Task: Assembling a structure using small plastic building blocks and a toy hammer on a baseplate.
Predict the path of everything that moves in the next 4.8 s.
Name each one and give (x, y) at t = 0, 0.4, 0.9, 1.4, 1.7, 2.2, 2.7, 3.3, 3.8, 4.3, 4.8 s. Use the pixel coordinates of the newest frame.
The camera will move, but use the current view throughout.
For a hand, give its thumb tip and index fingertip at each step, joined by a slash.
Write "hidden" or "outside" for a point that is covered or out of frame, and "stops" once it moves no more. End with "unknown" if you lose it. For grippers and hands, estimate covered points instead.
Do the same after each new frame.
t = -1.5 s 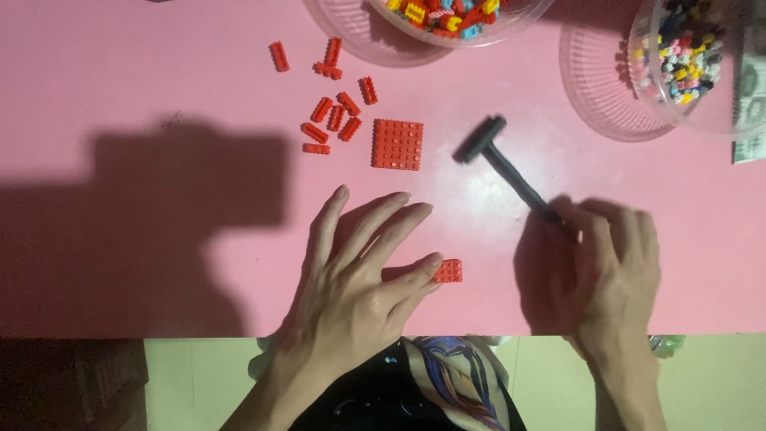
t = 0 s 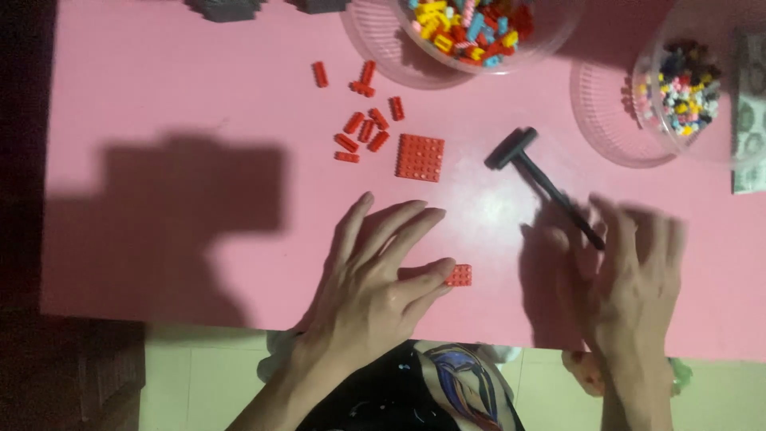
black toy hammer: (540, 178) (540, 178) (540, 178) (540, 178) (540, 178) (540, 178) (540, 178) (540, 178) (543, 182) (507, 322) (538, 343)
small red brick: (396, 108) (398, 109) (443, 195) (484, 275) (483, 274) (478, 272) (477, 272) (474, 269) stops
left hand: (450, 283)/(450, 270) (447, 273)/(443, 271) (445, 275)/(450, 260) (450, 274)/(455, 259) (455, 275)/(456, 259) (452, 271)/(459, 257) (451, 271)/(461, 255) (439, 267)/(459, 255) (451, 273)/(453, 263) (450, 274)/(446, 262) (447, 276)/(446, 275)
right hand: (558, 231)/(596, 200) (409, 135)/(399, 124) (499, 291)/(494, 267) (500, 309)/(495, 259) (484, 300)/(490, 255) (473, 290)/(480, 258) (475, 294)/(478, 262) (479, 276)/(477, 249) (574, 220)/(581, 209) (544, 362)/(546, 346) (568, 373)/(549, 377)

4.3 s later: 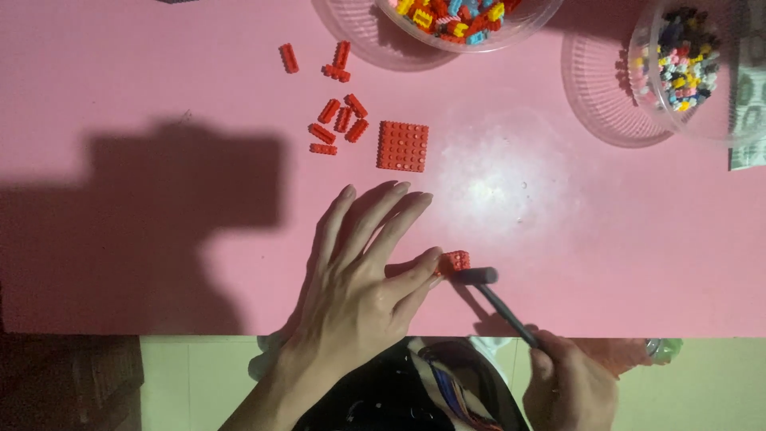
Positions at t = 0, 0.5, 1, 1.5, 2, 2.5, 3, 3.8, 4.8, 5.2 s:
black toy hammer: (503, 310) (534, 330) (516, 308) (527, 308) (503, 148) stops
small red brick: (357, 131) (357, 131) (357, 131) (357, 131) (357, 131) hidden hidden hidden (472, 259) (472, 259)
left hand: (441, 269)/(436, 257) (438, 272)/(437, 271) (438, 269)/(439, 258) (444, 268)/(447, 257) (435, 268)/(434, 261) (432, 270)/(418, 275) (439, 268)/(439, 253) (437, 262)/(445, 243) stops
right hand: (540, 349)/(542, 333) (565, 359)/(546, 363) (536, 347)/(535, 329) (541, 343)/(545, 324) (504, 167)/(510, 146) (351, 135)/(352, 124) (483, 292)/(488, 283) (474, 302)/(476, 270) (463, 276)/(477, 250) (466, 276)/(474, 250)

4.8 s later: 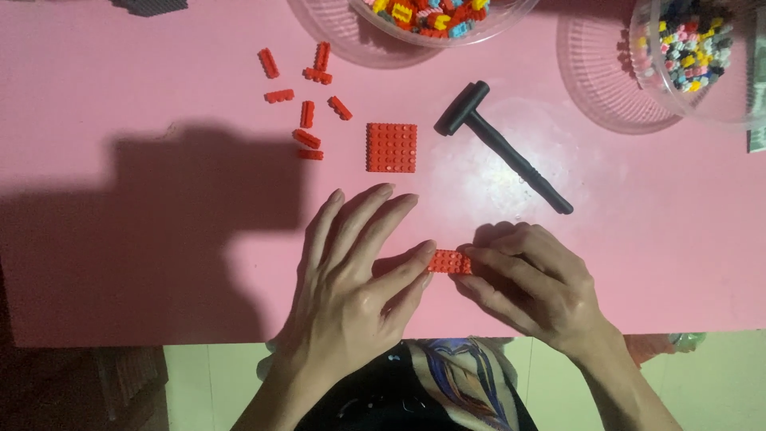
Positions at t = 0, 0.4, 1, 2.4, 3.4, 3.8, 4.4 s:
black toy hammer: (499, 145) (499, 145) (499, 145) (499, 145) (506, 299) (523, 284) (588, 190)
left hand: (428, 267)/(433, 249) (426, 266)/(432, 249) (424, 261)/(432, 249) (407, 260)/(424, 259) (433, 267)/(432, 253) (431, 272)/(431, 255) (375, 189)/(405, 156)
right hand: (457, 280)/(470, 252) (460, 280)/(468, 252) (464, 290)/(460, 238) (423, 277)/(428, 262) (538, 342)/(540, 321) (547, 325)/(552, 312) (415, 276)/(467, 253)

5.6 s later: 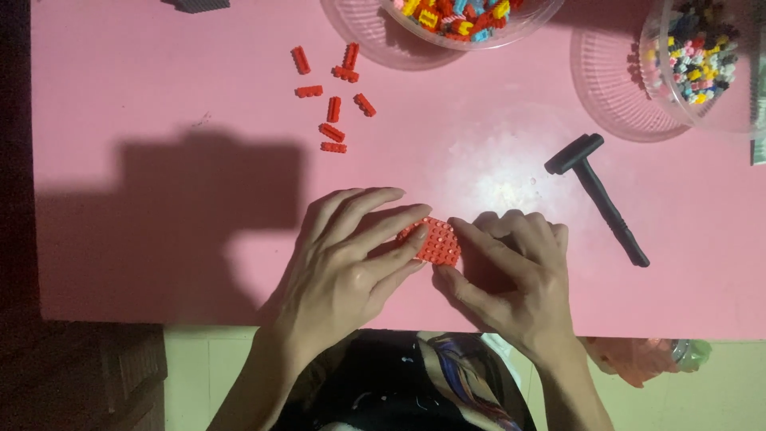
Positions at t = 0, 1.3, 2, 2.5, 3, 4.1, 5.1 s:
left hand: (424, 252)/(427, 234) (421, 239)/(427, 224) (421, 237)/(426, 223) (422, 235)/(428, 218) (423, 236)/(425, 219) (423, 238)/(430, 215) (426, 253)/(425, 198)
right hand: (436, 268)/(452, 227) (442, 268)/(463, 216) (444, 266)/(459, 214) stops

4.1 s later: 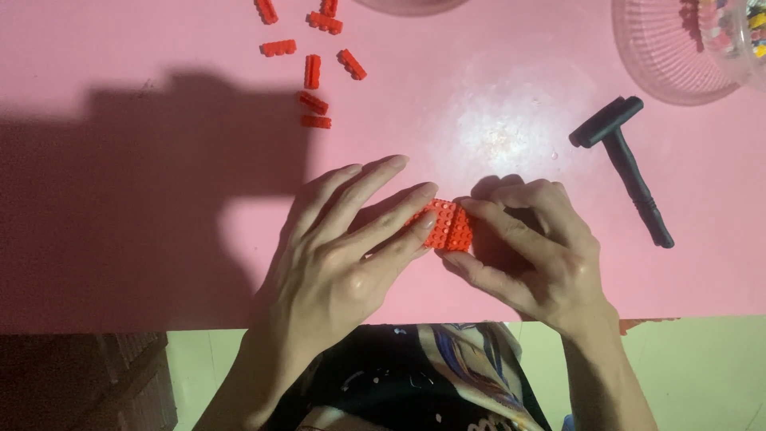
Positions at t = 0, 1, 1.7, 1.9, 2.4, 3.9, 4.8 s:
narrow red block assembly: (461, 229) (467, 229) (527, 191) (534, 99) (519, 155) (488, 173) (487, 175)
square red block plate: (433, 223) (434, 225) (455, 187) (463, 118) (446, 112) (444, 167) (442, 169)
left hand: (427, 229)/(437, 205) (430, 244)/(430, 185) (474, 214)/(463, 176) (469, 146)/(458, 95) (463, 132)/(450, 141) (456, 175)/(463, 175) (455, 180)/(453, 182)
right hand: (450, 261)/(471, 201) (451, 256)/(468, 200) (508, 219)/(526, 183) (533, 118)/(510, 64) (526, 166)/(516, 175) (494, 181)/(487, 167) (493, 183)/(488, 169)

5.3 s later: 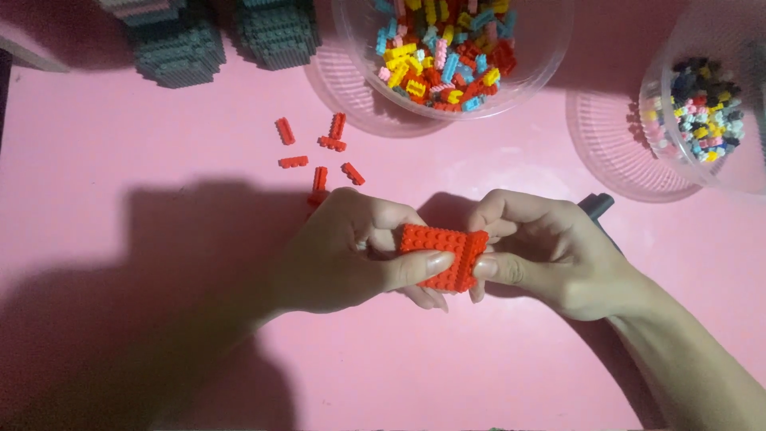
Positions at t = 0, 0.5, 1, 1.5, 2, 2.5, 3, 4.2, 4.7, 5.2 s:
black toy hammer: (610, 243) (610, 243) (610, 243) (610, 243) (610, 243) (610, 243) (610, 243) (609, 259) (545, 292) (614, 310)
narrow red block assembly: (474, 260) (475, 261) (476, 258) (468, 252) (465, 249) (466, 244) (463, 245) (491, 264) (498, 271) (497, 268)
square red block plate: (431, 255) (430, 255) (431, 253) (425, 251) (424, 247) (424, 243) (423, 251) (454, 261) (466, 263) (462, 260)
left hand: (442, 263)/(443, 271) (438, 261)/(421, 277) (436, 260)/(413, 277) (434, 255)/(373, 274) (433, 266)/(386, 283) (443, 266)/(422, 283) (439, 263)/(382, 285) (461, 274)/(459, 245) (455, 273)/(472, 249) (449, 270)/(468, 248)
right hand: (480, 266)/(475, 254) (481, 270)/(474, 256) (478, 266)/(473, 256) (467, 261)/(465, 252) (465, 261)/(465, 251) (459, 259)/(462, 256) (451, 258)/(460, 258) (654, 324)/(672, 323) (560, 370)/(558, 355) (623, 369)/(605, 374)

